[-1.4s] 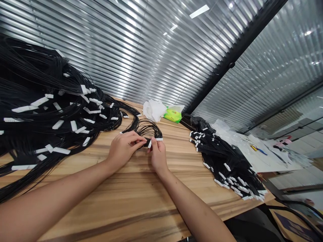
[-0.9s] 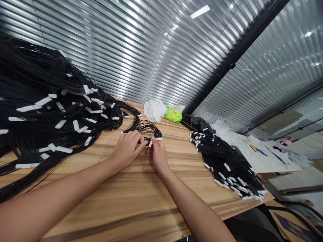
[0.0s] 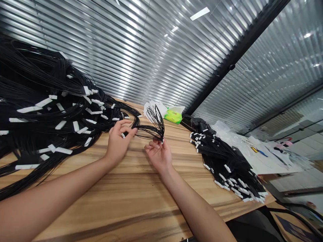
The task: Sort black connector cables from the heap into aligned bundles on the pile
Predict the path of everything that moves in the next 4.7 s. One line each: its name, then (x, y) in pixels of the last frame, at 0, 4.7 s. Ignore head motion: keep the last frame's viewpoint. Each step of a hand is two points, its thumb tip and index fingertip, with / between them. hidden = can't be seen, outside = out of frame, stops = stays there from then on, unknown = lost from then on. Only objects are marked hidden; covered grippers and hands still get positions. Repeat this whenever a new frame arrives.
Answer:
black wire harness with white connectors: (153, 126) (128, 147)
left hand: (136, 130)/(132, 122) (144, 150)/(141, 146)
right hand: (162, 133)/(160, 140) (146, 144)/(138, 154)

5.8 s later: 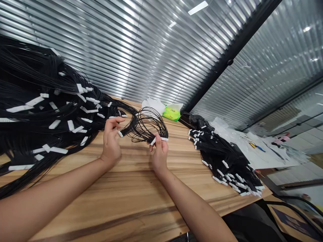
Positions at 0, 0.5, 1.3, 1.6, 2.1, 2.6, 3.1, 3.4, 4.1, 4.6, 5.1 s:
black wire harness with white connectors: (149, 125) (149, 126) (147, 127) (147, 127) (147, 127) (147, 129) (150, 125) (149, 127) (148, 125) (143, 127) (141, 127)
left hand: (117, 128)/(123, 122) (144, 141)/(147, 140) (144, 140)/(143, 141) (143, 140)/(144, 140) (144, 139)/(141, 142) (143, 140)/(139, 148) (141, 136)/(141, 138) (144, 141)/(144, 142) (135, 133)/(131, 132) (132, 139)/(140, 128) (133, 131)/(139, 124)
right hand: (159, 135)/(151, 137) (154, 136)/(146, 141) (150, 136)/(147, 145) (150, 136)/(147, 145) (150, 135)/(147, 145) (156, 132)/(155, 136) (158, 132)/(159, 136) (158, 133)/(157, 133) (154, 132)/(155, 137) (150, 133)/(151, 138) (148, 134)/(147, 140)

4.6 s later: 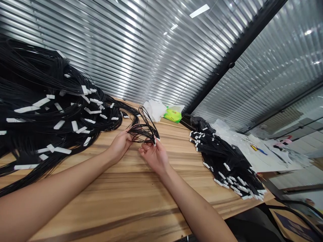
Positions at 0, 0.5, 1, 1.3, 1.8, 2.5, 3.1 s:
black wire harness with white connectors: (145, 128) (143, 128) (148, 128) (147, 129) (153, 128) (152, 128) (153, 125)
left hand: (134, 140)/(142, 129) (135, 132)/(141, 126) (138, 134)/(135, 119) (136, 135)/(135, 124) (146, 140)/(145, 138) (146, 140)/(141, 145) (138, 134)/(142, 141)

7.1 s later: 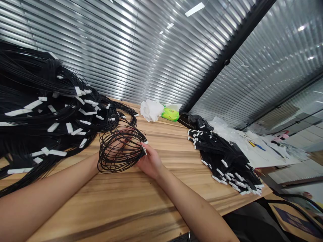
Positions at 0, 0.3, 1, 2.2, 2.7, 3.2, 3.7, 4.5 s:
black wire harness with white connectors: (122, 148) (120, 150) (138, 135) (133, 131) (130, 132) (130, 132) (130, 132) (148, 128)
right hand: (139, 142)/(139, 146) (138, 144)/(135, 152) (151, 136)/(148, 139) (138, 140)/(132, 149) (134, 145)/(124, 153) (135, 144)/(126, 154) (135, 144)/(128, 157) (154, 135)/(145, 144)

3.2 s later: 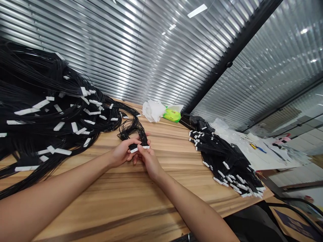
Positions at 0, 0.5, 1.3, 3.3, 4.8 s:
black wire harness with white connectors: (133, 132) (133, 132) (152, 128) (131, 140) (146, 133)
left hand: (140, 142)/(148, 130) (141, 143)/(148, 131) (143, 134)/(145, 136) (144, 143)/(146, 142) (143, 137)/(144, 138)
right hand: (139, 144)/(129, 154) (139, 144)/(131, 157) (157, 135)/(148, 144) (145, 143)/(137, 154) (149, 138)/(146, 152)

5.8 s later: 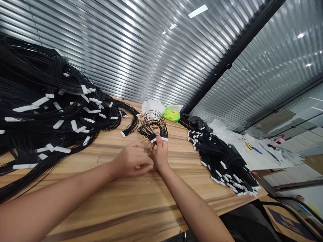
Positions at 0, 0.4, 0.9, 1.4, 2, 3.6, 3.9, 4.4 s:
black wire harness with white connectors: (153, 126) (152, 129) (149, 131) (150, 133) (148, 134) (140, 141) (141, 137) (147, 135)
left hand: (150, 164)/(149, 169) (142, 137)/(144, 144) (143, 136)/(142, 136) (144, 139)/(145, 140) (141, 134)/(141, 136) (121, 120)/(124, 132) (128, 123)/(131, 128) (144, 140)/(144, 138)
right hand: (158, 134)/(152, 144) (158, 134)/(152, 145) (153, 138)/(147, 150) (154, 136)/(150, 148) (153, 136)/(149, 148) (151, 140)/(147, 152) (152, 138)/(146, 148) (152, 136)/(146, 147)

